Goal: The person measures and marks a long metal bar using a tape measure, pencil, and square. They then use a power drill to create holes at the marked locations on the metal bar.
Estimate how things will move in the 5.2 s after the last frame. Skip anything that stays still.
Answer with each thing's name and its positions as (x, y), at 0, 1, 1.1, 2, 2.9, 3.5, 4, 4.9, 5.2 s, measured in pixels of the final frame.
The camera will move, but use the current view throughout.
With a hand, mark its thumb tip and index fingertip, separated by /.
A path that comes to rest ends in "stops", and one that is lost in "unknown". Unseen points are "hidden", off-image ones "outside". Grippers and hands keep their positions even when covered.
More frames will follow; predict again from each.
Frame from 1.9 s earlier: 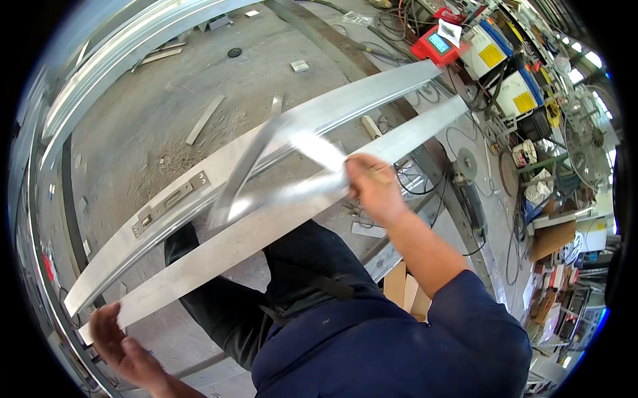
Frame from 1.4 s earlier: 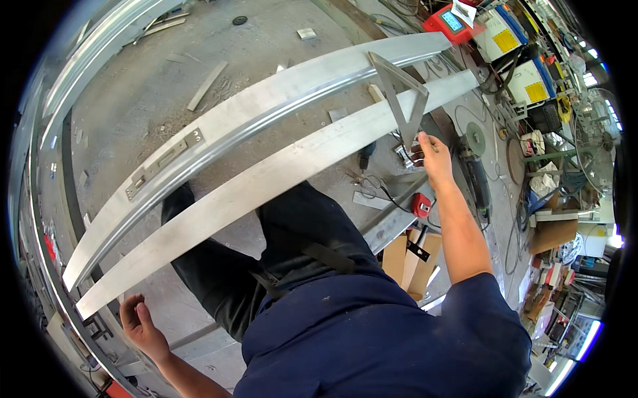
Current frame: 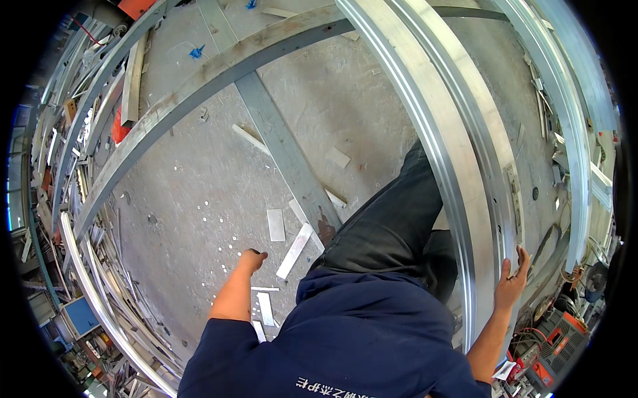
pencil: (518, 267) (478, 229) (477, 224) (475, 226) (483, 313) stops
narrow metal straightedge strip: hidden (299, 186) (291, 186) (180, 196) (484, 236) (480, 230) (480, 230) (482, 236) (482, 237)
left hand: (266, 254)/(260, 260) (310, 186)/(301, 180) (303, 185)/(296, 181) (184, 186)/(182, 195) (467, 180)/(484, 174) (452, 154)/(472, 146) (454, 161)/(471, 151) (452, 155)/(468, 143) (451, 155)/(467, 144)
right hand: (509, 260)/(521, 249) (448, 234)/(473, 207) (446, 231)/(472, 202) (452, 224)/(476, 210) (474, 305)/(488, 300) (479, 299)/(493, 296) stops

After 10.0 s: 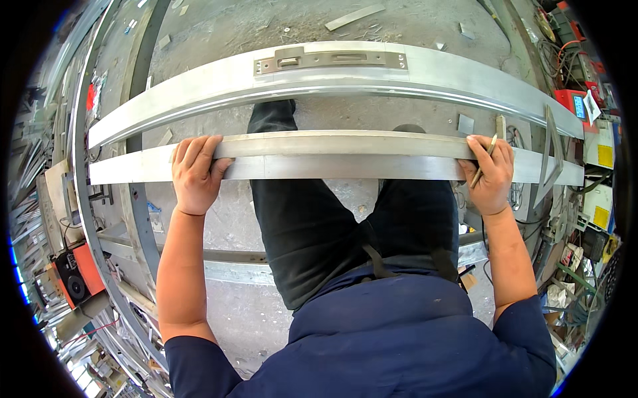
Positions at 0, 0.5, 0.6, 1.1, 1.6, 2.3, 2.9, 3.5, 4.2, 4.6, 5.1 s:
pencil: (483, 161) (484, 161) (484, 161) (483, 161) (487, 164) (272, 175) (507, 186) (539, 169) (488, 137) (481, 134) (464, 135)
narrow metal straightedge strip: (344, 142) (343, 143) (343, 143) (344, 143) (351, 142) (352, 142) (350, 144) (276, 156) (246, 296) (246, 296) hidden
left hand: (233, 158)/(217, 137) (232, 158)/(218, 137) (232, 158)/(218, 138) (259, 141)/(253, 127) (304, 148)/(304, 127) (307, 153)/(303, 130) (304, 156)/(299, 131) (220, 212)/(204, 198) (279, 326)/(274, 333) (279, 310)/(274, 315) (205, 271)/(194, 276)
right hand: (460, 158)/(469, 139) (462, 157)/(471, 138) (461, 157)/(470, 137) (460, 158)/(470, 139) (466, 159)/(476, 138) (280, 187)/(275, 181) (505, 193)/(503, 180) (530, 166)/(530, 153) (480, 139)/(478, 120) (476, 143)/(474, 124) (454, 146)/(458, 129)

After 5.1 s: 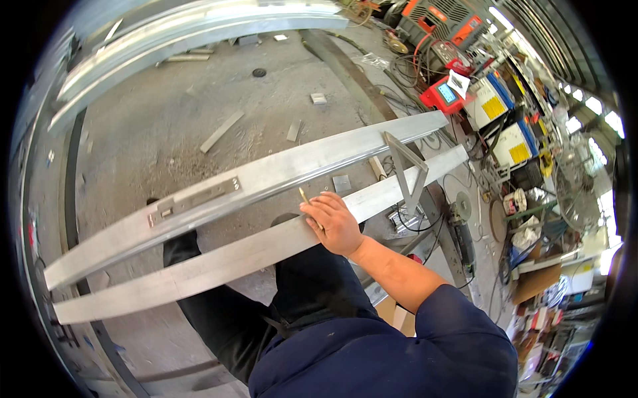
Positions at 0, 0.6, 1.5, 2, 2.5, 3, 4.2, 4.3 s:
pencil: (311, 208) (427, 192) (326, 194) (328, 194) (310, 212) (261, 241) (254, 251) (252, 252)
steel lock strike plate: (192, 200) (192, 200) (197, 200) (211, 256) (218, 275) stops
left hand: (184, 391)/(178, 397) (143, 345)/(136, 345) (171, 219)/(169, 207) (186, 273)/(180, 253) (195, 293)/(184, 272) (189, 291)/(179, 281) (187, 294)/(179, 288) (188, 296)/(180, 289)
right hand: (308, 220)/(303, 207) (418, 197)/(418, 187) (316, 213)/(316, 196) (316, 212)/(315, 196) (301, 239)/(293, 220) (263, 270)/(250, 252) (262, 267)/(256, 263) (263, 268)/(257, 263)

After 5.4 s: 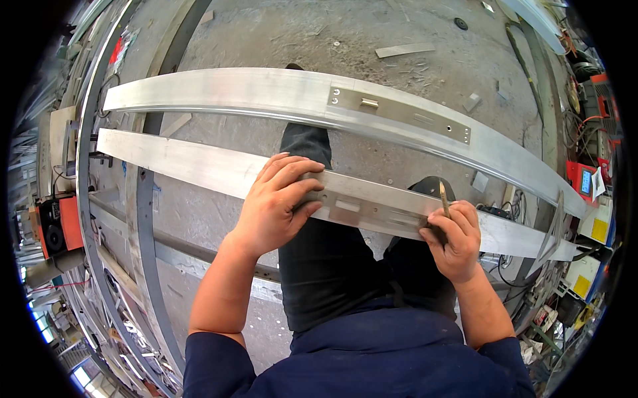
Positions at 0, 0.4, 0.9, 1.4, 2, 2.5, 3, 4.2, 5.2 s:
left hand: (316, 206)/(318, 189) (317, 206)/(320, 189) (316, 204)/(320, 189) (307, 204)/(314, 189) (307, 203)/(310, 188) (318, 215)/(318, 191) (372, 252)/(373, 208) (352, 245)/(364, 207) (354, 244)/(363, 208)
right hand: (424, 230)/(434, 220) (427, 229)/(436, 219) (426, 229)/(435, 219) (424, 228)/(433, 217) (423, 229)/(433, 215) (421, 233)/(435, 213) (423, 234)/(438, 213) (425, 230)/(433, 212) (435, 225)/(442, 207)

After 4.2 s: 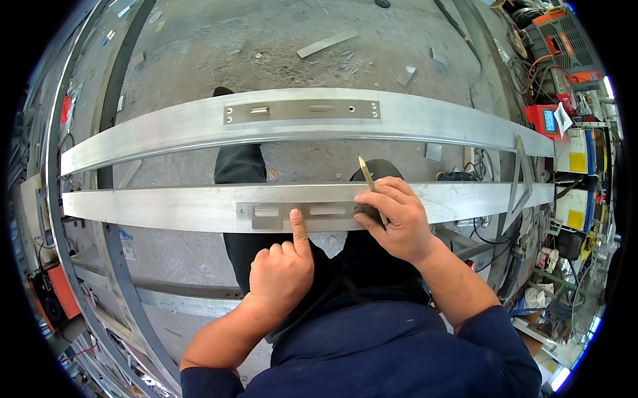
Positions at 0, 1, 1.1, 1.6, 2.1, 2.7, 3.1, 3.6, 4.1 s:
pencil: (372, 186) (384, 185) (394, 183) (310, 205) (285, 204) (288, 196) (286, 208) (284, 222) (291, 218)
left hand: (295, 250)/(290, 211) (296, 249)/(290, 212) (297, 249)/(293, 212) (307, 250)/(306, 213) (311, 253)/(308, 252) (313, 252)/(311, 213) (314, 254)/(311, 258) (318, 251)/(314, 252) (314, 251)/(308, 229)
right hand: (361, 218)/(360, 198) (369, 210)/(368, 191) (379, 208)/(379, 188) (304, 215)/(298, 205) (279, 212)/(277, 208) (279, 206)/(283, 202) (289, 223)/(292, 218) (303, 235)/(281, 223) (297, 224)/(281, 215)

